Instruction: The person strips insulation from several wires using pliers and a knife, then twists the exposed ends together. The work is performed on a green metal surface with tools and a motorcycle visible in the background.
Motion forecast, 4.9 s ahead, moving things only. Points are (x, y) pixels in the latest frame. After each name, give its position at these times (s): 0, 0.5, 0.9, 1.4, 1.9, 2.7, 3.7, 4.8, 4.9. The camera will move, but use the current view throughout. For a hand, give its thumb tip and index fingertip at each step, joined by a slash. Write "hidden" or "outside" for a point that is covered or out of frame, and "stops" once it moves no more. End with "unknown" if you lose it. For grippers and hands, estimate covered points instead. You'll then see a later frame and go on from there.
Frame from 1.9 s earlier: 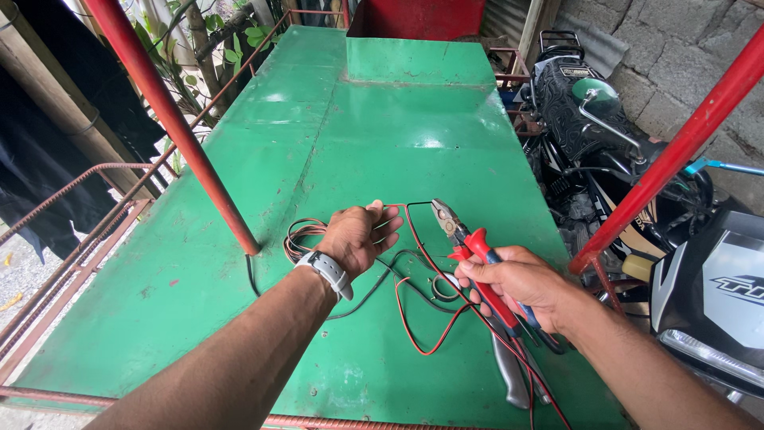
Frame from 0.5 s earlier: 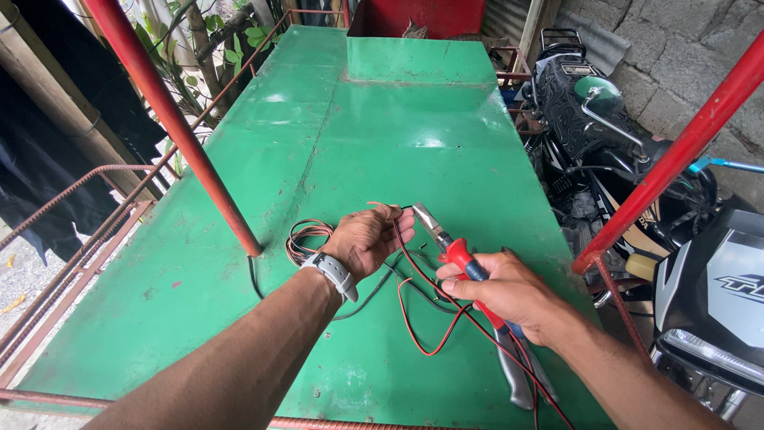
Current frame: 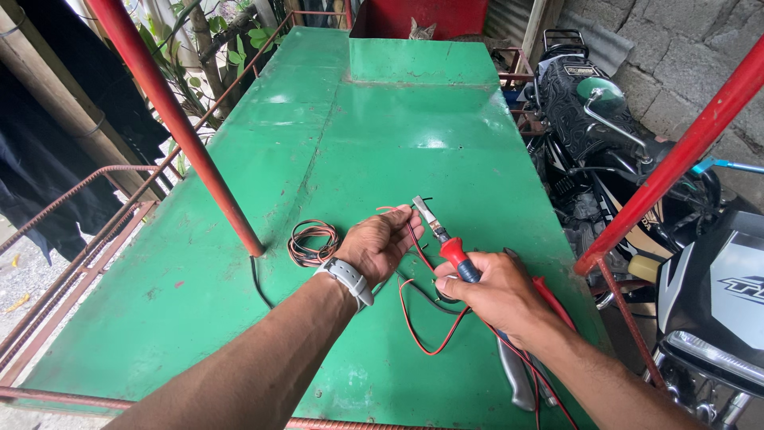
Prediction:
combination pliers with red and blue handles: (452, 250) (457, 248) (457, 243) (446, 241) (428, 248) (422, 244) (424, 238) (432, 239) (432, 238)
cutting pliers with red and black handles: (544, 293) (544, 293) (544, 293) (544, 293) (535, 289) (525, 285) (488, 245) stops
long red and black wire: (461, 313) (463, 308) (460, 311) (460, 314) (469, 315) (470, 300) stops
left hand: (403, 208)/(406, 209) (408, 206)/(391, 217) (458, 222)/(463, 256) (456, 236)/(462, 256) (439, 238)/(437, 251) (429, 226)/(437, 253) (445, 235)/(443, 254) (452, 244)/(452, 260) (452, 245)/(451, 256)
right hand: (439, 285)/(440, 275) (445, 282)/(444, 275) (445, 280)/(444, 272) (437, 282)/(450, 287) (471, 259)/(475, 275) (528, 324)/(538, 308) (491, 276)/(487, 259) (492, 274)/(481, 249) (500, 279)/(483, 245)

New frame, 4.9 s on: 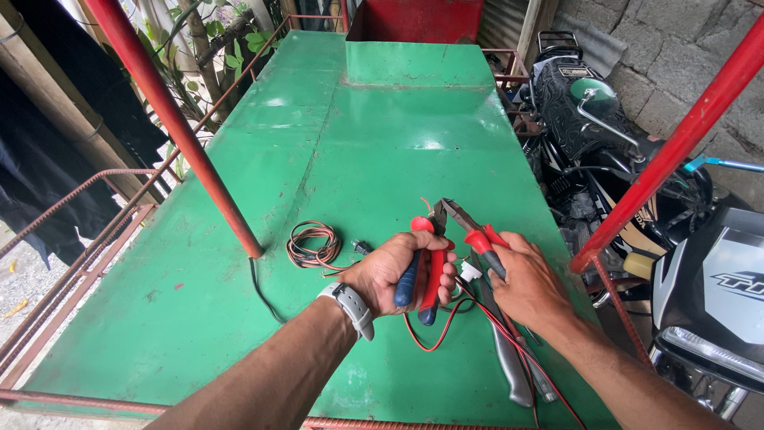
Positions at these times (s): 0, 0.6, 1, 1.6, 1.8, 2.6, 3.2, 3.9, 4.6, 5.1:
combination pliers with red and blue handles: (429, 236) (432, 237) (426, 243) (422, 245) (422, 245) (417, 243) (416, 240) (412, 242) (426, 261) (430, 268)
cutting pliers with red and black handles: (482, 239) (469, 232) (463, 229) (460, 226) (459, 225) (457, 221) (457, 219) (467, 223) (492, 186) (498, 187)
left hand: (448, 243)/(448, 254) (449, 255)/(446, 262) (444, 260)/(425, 268) (433, 269)/(430, 270) (431, 265)/(425, 253) (428, 269)/(432, 265) (431, 268)/(432, 263) (433, 261)/(435, 258) (436, 292)/(442, 283) (438, 301)/(445, 295)
right hand: (496, 276)/(480, 244) (476, 280)/(462, 269) (463, 265)/(444, 254) (466, 269)/(447, 249) (467, 267)/(448, 252) (468, 267)/(447, 243) (467, 265)/(450, 236) (475, 271)/(454, 243) (469, 206)/(471, 205) (476, 207)/(481, 206)

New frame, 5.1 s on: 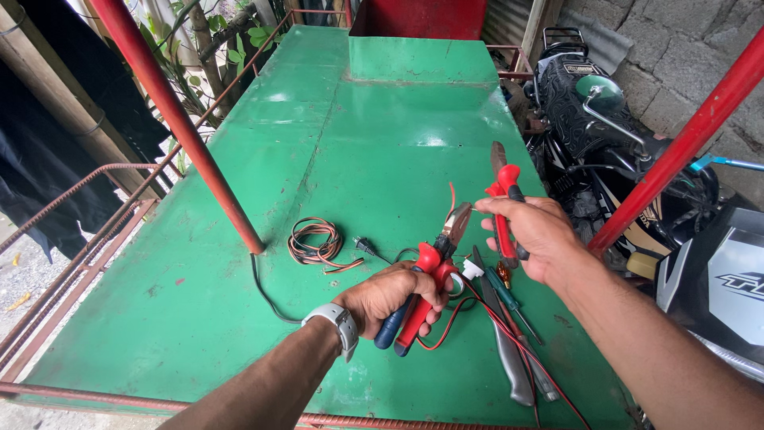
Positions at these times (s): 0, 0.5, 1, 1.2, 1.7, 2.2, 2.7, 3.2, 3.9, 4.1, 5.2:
combination pliers with red and blue handles: (433, 265) (439, 282) (428, 278) (432, 280) (440, 281) (445, 283) (454, 268) (452, 262) (440, 243) (438, 237) (442, 235)
cutting pliers with red and black handles: (504, 184) (501, 184) (501, 186) (502, 186) (505, 182) (505, 181) (503, 181) (502, 181) (505, 207) (499, 222) (493, 235)
left hand: (441, 299)/(448, 292) (441, 319)/(447, 312) (432, 313)/(439, 309) (434, 310)/(448, 311) (440, 313)/(443, 317) (438, 307)/(446, 311) (451, 293)/(454, 295) (453, 284)/(453, 287) (451, 269)/(454, 267) (452, 262)/(453, 259) (449, 252)/(461, 249)
right hand: (481, 204)/(486, 203) (478, 201)/(482, 207) (487, 213)/(491, 216) (489, 213)/(490, 217) (491, 216)/(492, 216) (495, 217)/(496, 215) (491, 219)/(492, 216) (489, 217)/(492, 217) (502, 247)/(492, 229) (509, 262)/(492, 238) (505, 272)/(490, 248)

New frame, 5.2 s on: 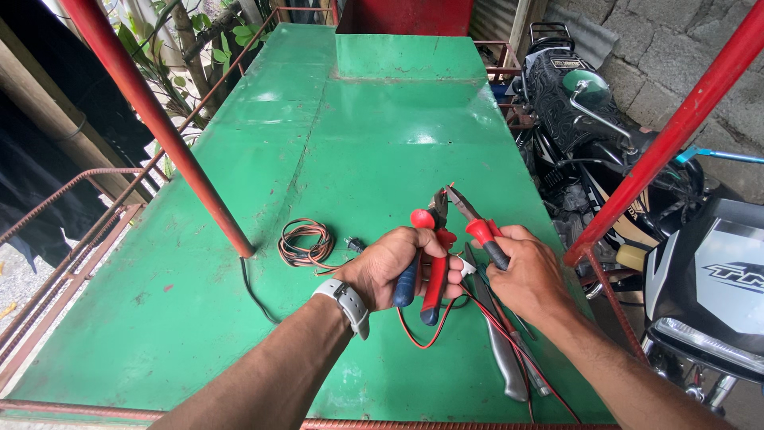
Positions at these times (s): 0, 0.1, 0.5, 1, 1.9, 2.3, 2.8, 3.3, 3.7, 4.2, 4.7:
combination pliers with red and blue handles: (431, 233) (430, 232) (431, 230) (430, 230) (423, 235) (420, 237) (417, 246) (416, 248) (414, 244) (410, 244) (407, 241)
cutting pliers with red and black handles: (482, 232) (482, 232) (480, 235) (481, 234) (463, 230) (460, 226) (454, 224) (452, 225) stops
long red and black wire: (470, 296) (470, 296) (471, 298) (467, 293) (457, 293) (454, 303) (453, 301) (451, 303) (453, 299) stops
left hand: (438, 249)/(450, 246) (439, 247)/(451, 249) (436, 241)/(456, 245) (439, 246)/(449, 241) (439, 262)/(438, 252) (427, 263)/(431, 241) (415, 272)/(410, 240) (415, 269)/(403, 227) (419, 269)/(415, 242) (415, 270)/(414, 240) (422, 265)/(427, 253)
right hand: (494, 267)/(479, 245) (493, 267)/(480, 245) (490, 272)/(482, 247) (489, 269)/(480, 242) (458, 274)/(443, 251) (452, 260)/(435, 245) (456, 265)/(437, 255) (452, 263)/(437, 254) (461, 267)/(442, 250) (463, 268)/(442, 251) (460, 259)/(443, 237)

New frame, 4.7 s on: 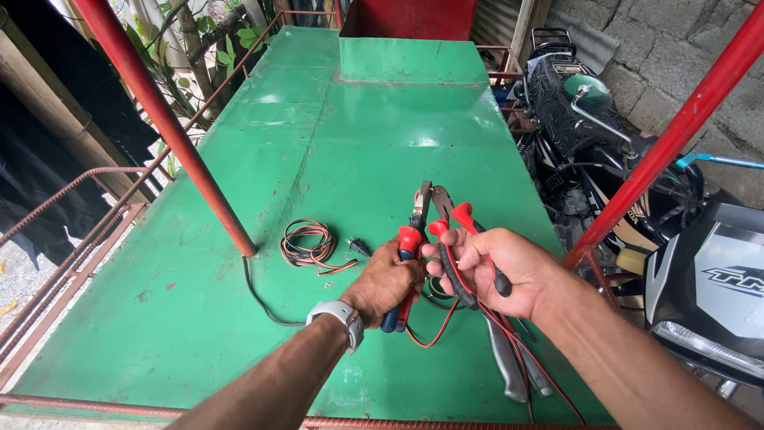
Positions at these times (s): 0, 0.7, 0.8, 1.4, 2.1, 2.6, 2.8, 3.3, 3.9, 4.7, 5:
combination pliers with red and blue handles: (409, 242) (414, 249) (409, 246) (397, 254) (398, 269) (403, 270) (402, 269) (402, 270) (388, 295) (356, 331) (361, 339)
cutting pliers with red and black handles: (452, 222) (455, 226) (462, 229) (514, 264) (519, 286) (530, 287) stops
left hand: (424, 267)/(429, 255) (431, 270)/(434, 267) (429, 268)/(431, 269) (412, 275)/(412, 276) (404, 293)/(414, 286) (406, 295)/(419, 296) (409, 293)/(422, 292) (406, 296)/(425, 285) (386, 325)/(399, 308) (338, 341)/(344, 324) (402, 273)/(399, 255)
right hand: (462, 262)/(445, 240) (464, 271)/(443, 252) (470, 274)/(450, 251) (515, 292)/(519, 294) (519, 321)/(529, 307) (462, 253)/(458, 243) (441, 248)/(442, 241) (435, 244)/(423, 236) (439, 242)/(437, 240) (448, 236)/(446, 233) (429, 250)/(425, 249)

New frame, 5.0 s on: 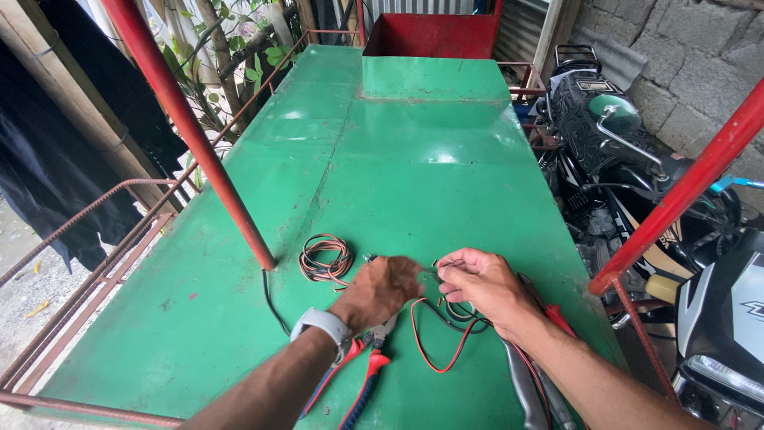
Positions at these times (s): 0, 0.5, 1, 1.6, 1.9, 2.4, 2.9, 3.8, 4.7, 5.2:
long red and black wire: (476, 317) (468, 330) (468, 327) (470, 329) (472, 327) (480, 322) (479, 322) (465, 334) stops
left hand: (418, 292)/(415, 274) (435, 266)/(433, 262) (438, 255)/(438, 259) (438, 252)/(442, 257) (441, 247)/(441, 247) (438, 239)/(439, 240) (433, 240)/(434, 241) (422, 257)/(420, 257) stops
right hand: (445, 270)/(441, 269) (442, 262)/(434, 268) (454, 252)/(449, 252) (456, 249)/(451, 249) (456, 243)/(451, 243) (456, 237)/(451, 238) (451, 244)/(448, 245) (453, 324)/(446, 315) (453, 321)/(447, 311) (448, 281)/(449, 280)

